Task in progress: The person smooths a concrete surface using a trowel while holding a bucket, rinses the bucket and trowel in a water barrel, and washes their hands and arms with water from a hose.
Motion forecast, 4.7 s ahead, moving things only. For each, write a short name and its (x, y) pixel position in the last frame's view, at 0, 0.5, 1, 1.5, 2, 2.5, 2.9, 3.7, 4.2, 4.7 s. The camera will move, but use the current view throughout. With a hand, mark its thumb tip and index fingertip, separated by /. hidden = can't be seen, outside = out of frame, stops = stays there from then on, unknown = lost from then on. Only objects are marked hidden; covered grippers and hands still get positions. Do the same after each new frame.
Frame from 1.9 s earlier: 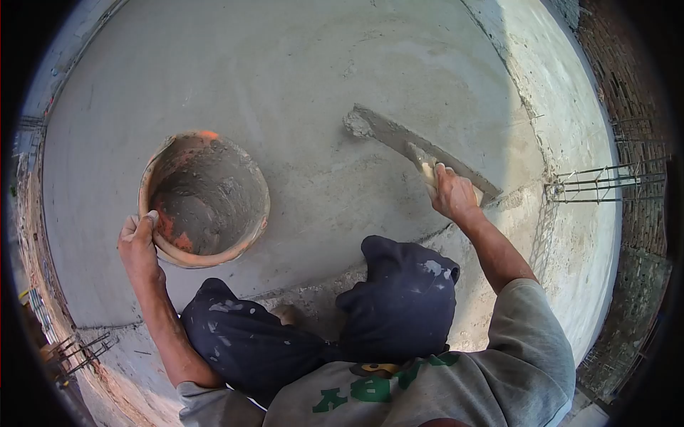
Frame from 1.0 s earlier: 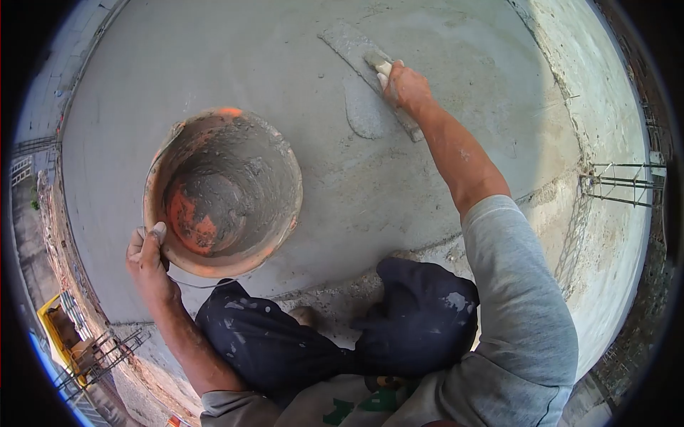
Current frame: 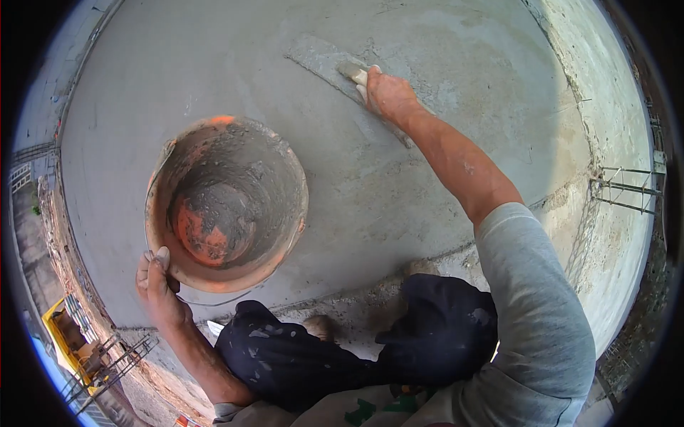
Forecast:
cement-coated orange bucket: (227, 204) (213, 232) (202, 272) (229, 224) (212, 244) (225, 249) (229, 227) (241, 224) (236, 225) (218, 236)
long trowel with wooden handle: (351, 82) (466, 82) (378, 92) (391, 140) (472, 105) (375, 121) (487, 111) (392, 89) (459, 58) (342, 85)
left hand: (159, 251)/(162, 268) (142, 285)/(147, 303) (147, 303)/(150, 309) (155, 283)/(161, 299) (155, 280)/(158, 295) (156, 282)/(159, 299) (162, 279)/(168, 293) (175, 268)/(180, 284) (169, 267)/(174, 282) (162, 259)/(166, 277)
right hand: (369, 87)/(379, 80) (476, 88)/(489, 89) (386, 97)/(399, 94) (429, 158)/(429, 144) (484, 115)/(496, 115) (392, 134)/(402, 126) (489, 112)/(496, 123) (426, 101)/(429, 86) (462, 64)/(475, 62) (350, 81)/(360, 73)

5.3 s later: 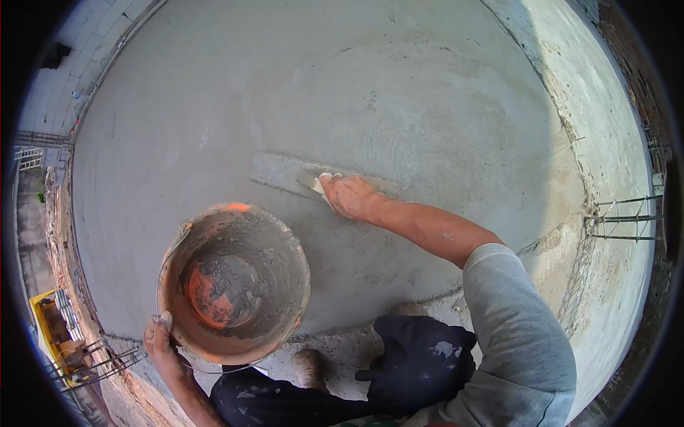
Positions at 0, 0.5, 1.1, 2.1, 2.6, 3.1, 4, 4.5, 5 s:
cement-coated orange bucket: (233, 283) (235, 279) (237, 274) (239, 337) (221, 352) (209, 306) (223, 301) (226, 274) (216, 273)
long trowel with wooden handle: (321, 180) (402, 67) (511, 165) (311, 255) (311, 327) (293, 329) (393, 159) (371, 108) (478, 122)
left hand: (162, 316)/(166, 336) (175, 306)/(179, 325) (170, 307)/(176, 318) (202, 339)/(199, 342) (213, 347)/(205, 354) (177, 321)/(181, 335) (167, 322)/(173, 335) (165, 312)/(170, 323) (159, 307)/(163, 312)
right hand: (335, 192)/(333, 186) (412, 71)/(419, 67) (512, 170)/(523, 171) (341, 269)/(333, 259) (332, 340)/(329, 333) (340, 346)/(345, 340) (401, 179)/(420, 171) (380, 110)/(395, 106) (479, 119)/(489, 126)

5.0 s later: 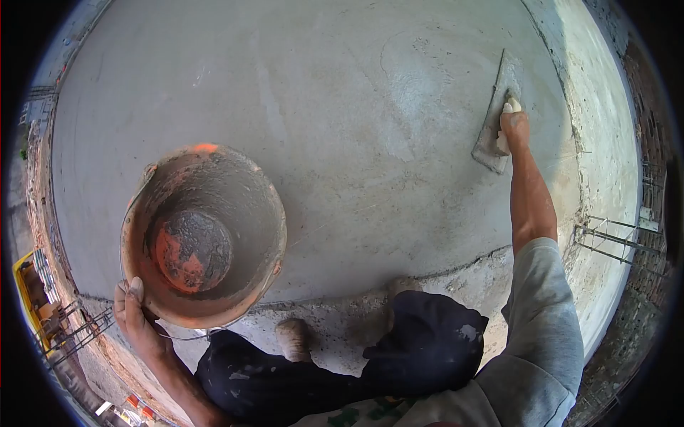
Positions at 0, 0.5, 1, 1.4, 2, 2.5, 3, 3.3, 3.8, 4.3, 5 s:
cement-coated orange bucket: (203, 236) (198, 235) (210, 254) (200, 235) (185, 234) (186, 221) (179, 229) (173, 249) (185, 231) (164, 225) (210, 299)
long trowel with wooden handle: (501, 110) (377, 102) (364, 146) (511, 114) (428, 72) (309, 170) (333, 242) (445, 123) (477, 120) (396, 225) (327, 190)
left hand: (132, 282)/(136, 288) (131, 269)/(136, 281) (131, 301)/(140, 317) (128, 288)/(138, 300) (120, 262)/(129, 256) (116, 244)/(128, 244) (126, 266)/(138, 283) (124, 258)/(133, 273) (132, 266)/(139, 283) (131, 257)/(137, 271) (156, 317)/(166, 330)
right hand: (505, 107)/(511, 116) (388, 112)/(394, 108) (401, 172)/(400, 158) (512, 119)/(523, 123) (431, 69)/(432, 72) (336, 173)/(333, 168) (365, 243)/(363, 234) (460, 137)/(468, 132) (482, 115)/(484, 121) (427, 253)/(432, 233) (345, 206)/(346, 201)

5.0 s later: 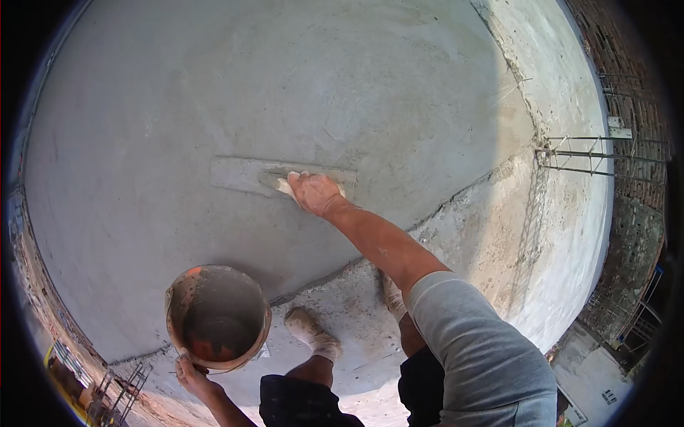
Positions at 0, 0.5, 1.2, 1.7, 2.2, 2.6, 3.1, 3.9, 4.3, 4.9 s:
cement-coated orange bucket: (218, 318) (234, 273) hidden hidden hidden hidden hidden hidden outside outside
long trowel with wooden handle: (283, 179) (487, 120) (518, 426) hidden outside hidden hidden outside outside outside
left hand: (181, 355)/(194, 363) (206, 344)/(216, 347) unknown
right hand: (305, 188)/(304, 183) (490, 131)/(499, 136) outside/(525, 425) unknown

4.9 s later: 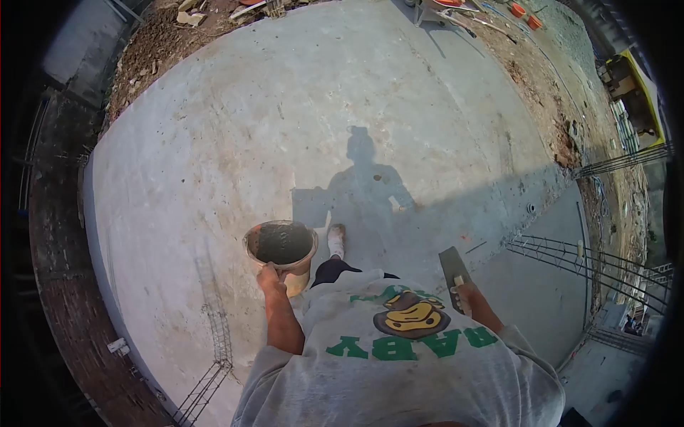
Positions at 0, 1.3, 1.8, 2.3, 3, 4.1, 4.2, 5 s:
cement-coated orange bucket: (281, 253) (487, 86) (522, 77) (545, 78) (556, 71) (560, 44) (561, 41) (545, 25)
long trowel with wooden handle: (457, 280) (535, 208) (551, 183) (582, 164) (582, 137) (587, 98) (586, 95) (575, 62)
left hand: (274, 264)/(274, 264) (470, 84)/(470, 85) (517, 66)/(517, 66) (540, 68)/(539, 69) (553, 64)/(553, 64) (558, 40)/(559, 40) (558, 36)/(558, 36) (542, 21)/(542, 21)
right hand: (452, 289)/(454, 292) (534, 209)/(533, 214) (549, 182)/(550, 184) (582, 163)/(582, 165) (582, 135)/(582, 137) (588, 98)/(588, 100) (586, 95)/(587, 97) (575, 61)/(575, 63)

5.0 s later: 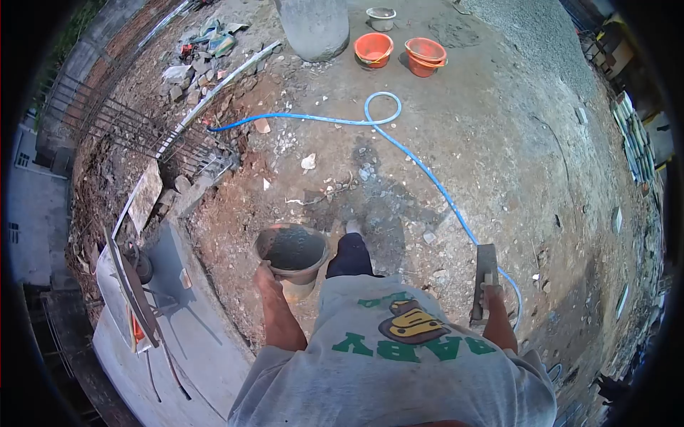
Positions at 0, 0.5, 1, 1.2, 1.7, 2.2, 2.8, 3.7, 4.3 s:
cement-coated orange bucket: (292, 256) (256, 55) outside outside outside (307, 1) (310, 2) outside outside
long trowel with wooden handle: (485, 284) (450, 186) (442, 53) (429, 33) (387, 36) (390, 11) (384, 12) (388, 28) (392, 14)
left hand: (266, 254)/(266, 255) (238, 61)/(235, 62) outside outside outside (331, 9)/(333, 9) (314, 9)/(314, 12) outside outside
right hand: (483, 285)/(483, 288) (450, 199)/(451, 203) (442, 54)/(443, 58) (428, 34)/(429, 39) (384, 36)/(386, 39) (385, 10)/(389, 13) (380, 11)/(382, 14) (385, 28)/(387, 31) (390, 13)/(393, 15)

